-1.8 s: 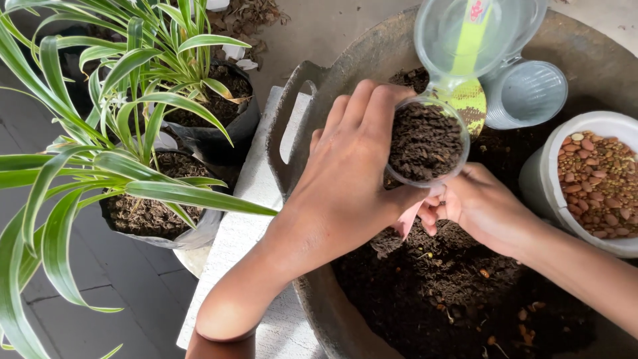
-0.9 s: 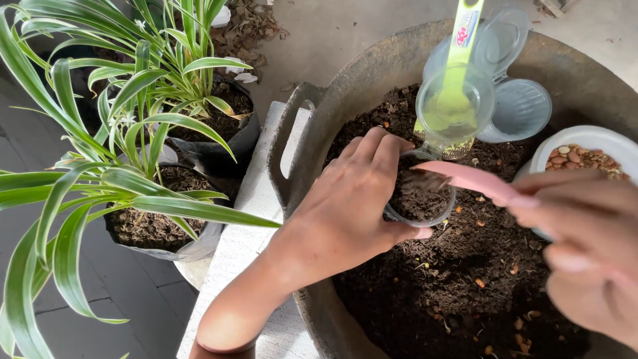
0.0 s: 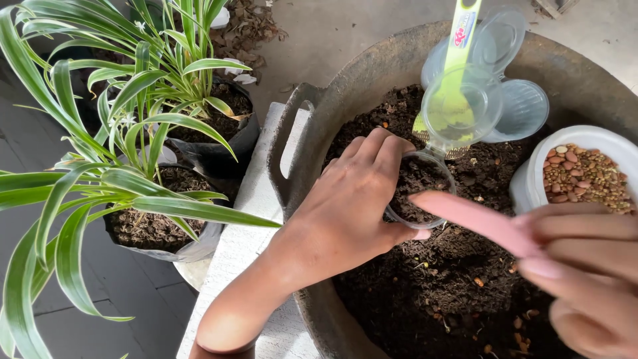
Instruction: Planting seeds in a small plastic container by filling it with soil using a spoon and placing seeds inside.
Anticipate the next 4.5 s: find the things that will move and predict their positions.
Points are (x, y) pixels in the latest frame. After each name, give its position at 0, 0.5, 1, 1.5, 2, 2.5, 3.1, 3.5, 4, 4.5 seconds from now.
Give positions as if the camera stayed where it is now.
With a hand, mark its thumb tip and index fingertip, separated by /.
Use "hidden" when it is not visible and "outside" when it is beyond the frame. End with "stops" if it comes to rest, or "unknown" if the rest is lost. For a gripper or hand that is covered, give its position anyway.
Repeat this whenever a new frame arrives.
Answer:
pink plastic spoon: (500, 229) (497, 238) (507, 231) (498, 216) (507, 208) (533, 204) (493, 233) (522, 217) (534, 199) (507, 201)
left hand: (425, 237)/(407, 159) (426, 237)/(406, 163) (428, 236)/(410, 159) (424, 241)/(410, 159) (426, 241)/(412, 155) (430, 234)/(417, 148) (431, 233)/(418, 147) (433, 235)/(420, 150) (432, 236)/(424, 149) (428, 236)/(419, 149)
right hand: (582, 273)/(529, 260) (562, 279)/(517, 263) (575, 326)/(531, 260) (545, 258)/(511, 230) (547, 262)/(522, 222) (575, 262)/(560, 229) (563, 283)/(519, 256) (579, 278)/(539, 251) (576, 256)/(548, 224) (549, 290)/(520, 218)

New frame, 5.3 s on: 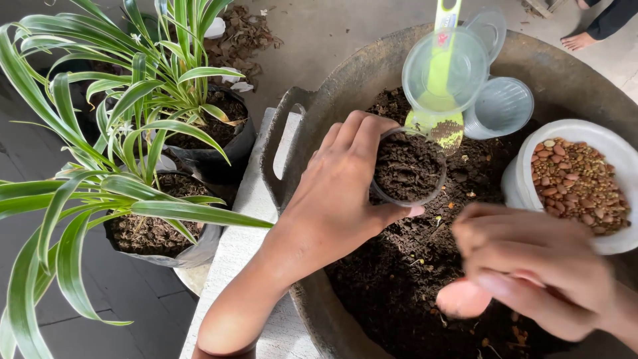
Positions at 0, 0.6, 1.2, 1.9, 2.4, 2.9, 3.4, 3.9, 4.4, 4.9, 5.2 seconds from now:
clear plastic cup of soil with hinged lid: (408, 167) (409, 168) (409, 169) (412, 175) (415, 179) (421, 195) (422, 199) (424, 204) (415, 208) (423, 207) (419, 223)
pink plastic spoon: (478, 291) (449, 304) (423, 259) stops
left hand: (420, 210)/(398, 131) (415, 212)/(404, 130) (427, 214)/(404, 135) (418, 224)/(407, 142) (425, 226)/(414, 142) (435, 255)/(426, 162) (422, 180)/(434, 163) (423, 191)/(440, 163) (417, 183)/(421, 181) (423, 176)/(432, 173) (426, 186)/(438, 179)
right hand: (486, 283)/(472, 288) (441, 290)/(451, 296) (486, 203)/(478, 167) (426, 273)/(420, 192) (493, 180)/(505, 124) (437, 202)/(415, 177) (433, 201)/(418, 173) (435, 190)/(413, 176) (450, 188)/(415, 176) (438, 191)/(411, 174) (425, 198)/(401, 182)

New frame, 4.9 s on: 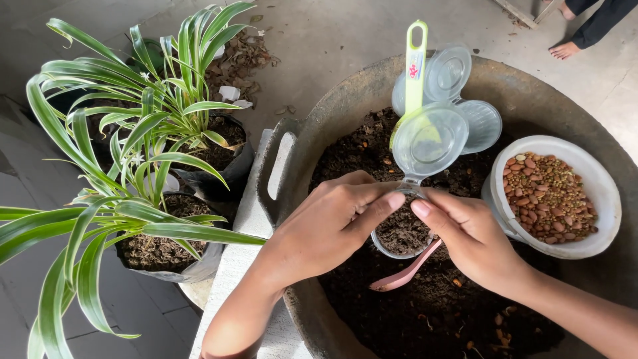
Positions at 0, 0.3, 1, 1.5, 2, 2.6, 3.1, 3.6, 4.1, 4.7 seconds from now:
clear plastic cup of soil with hinged lid: (404, 224) (401, 239) (409, 222) (411, 218) (415, 210) (423, 210) stops
left hand: (398, 199)/(410, 194) (401, 208)/(416, 199) (412, 229)/(420, 188) (412, 224)/(406, 179) (405, 203)/(411, 185) (411, 223)/(417, 179) (404, 251)/(417, 185) (408, 247)/(415, 178) (404, 246)/(415, 182) (404, 256)/(421, 180)
right hand: (418, 209)/(395, 193) (407, 216)/(386, 200) (410, 208)/(395, 201) (417, 205)/(405, 187) (412, 205)/(400, 189) (427, 205)/(408, 185) (409, 212)/(399, 202) (421, 210)/(409, 185) (410, 205)/(400, 189) (417, 198)/(401, 187)

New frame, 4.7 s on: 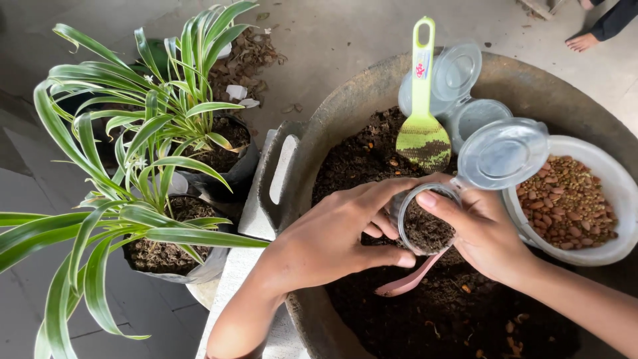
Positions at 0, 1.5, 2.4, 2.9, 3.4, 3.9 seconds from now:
clear plastic cup of soil with hinged lid: (429, 219) (421, 196) (446, 212) (440, 222) stops
left hand: (409, 263)/(427, 184) (419, 248)/(404, 179) (396, 207)/(422, 191) (414, 241)/(424, 207) stops
right hand: (424, 201)/(407, 189) (444, 238)/(433, 171) (484, 181)/(426, 177) (457, 193)/(414, 187) (445, 201)/(412, 188) (465, 206)/(413, 189)

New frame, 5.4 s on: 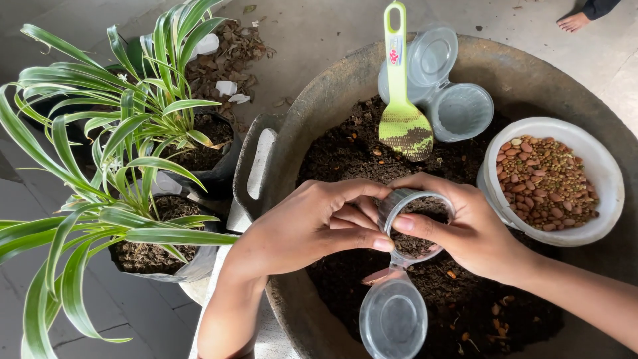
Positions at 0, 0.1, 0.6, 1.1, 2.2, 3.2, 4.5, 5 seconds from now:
clear plastic cup of soil with hinged lid: (418, 224) (418, 223) (419, 223) (422, 218) (406, 217) (409, 215) (411, 224) (409, 217)
left hand: (385, 249)/(399, 208) (385, 247)/(400, 206) (386, 247)/(400, 206) (392, 243)/(401, 198) (387, 201)/(387, 189) (385, 206)/(399, 188) (378, 220)/(407, 183) (374, 212)/(399, 178)
right hand: (400, 223)/(389, 194) (400, 222)/(389, 194) (407, 210)/(391, 192) (411, 204)/(393, 187) (408, 192)/(396, 219) (412, 190)/(389, 208) (387, 223)/(381, 203) (386, 229)/(372, 199)

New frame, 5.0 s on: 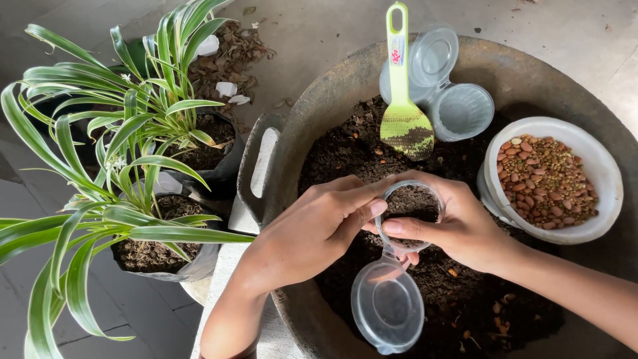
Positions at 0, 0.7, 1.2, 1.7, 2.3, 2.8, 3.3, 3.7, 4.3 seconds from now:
clear plastic cup of soil with hinged lid: (410, 214) (409, 211) (407, 212) (411, 217) (406, 217) (413, 189) (353, 160) (371, 173) (366, 160)
left hand: (375, 210)/(400, 177) (376, 206)/(399, 175) (380, 204)/(404, 174) (383, 209)/(408, 183) (381, 207)/(405, 182) (396, 247)/(404, 190) (368, 210)/(355, 133) (375, 215)/(372, 142) (378, 201)/(365, 133)
right hand: (387, 227)/(373, 197) (395, 240)/(373, 189) (393, 232)/(375, 192) (402, 216)/(381, 193) (407, 196)/(379, 189) (475, 169)/(390, 158) (409, 229)/(392, 217) (435, 268)/(417, 277) (421, 260)/(416, 263)

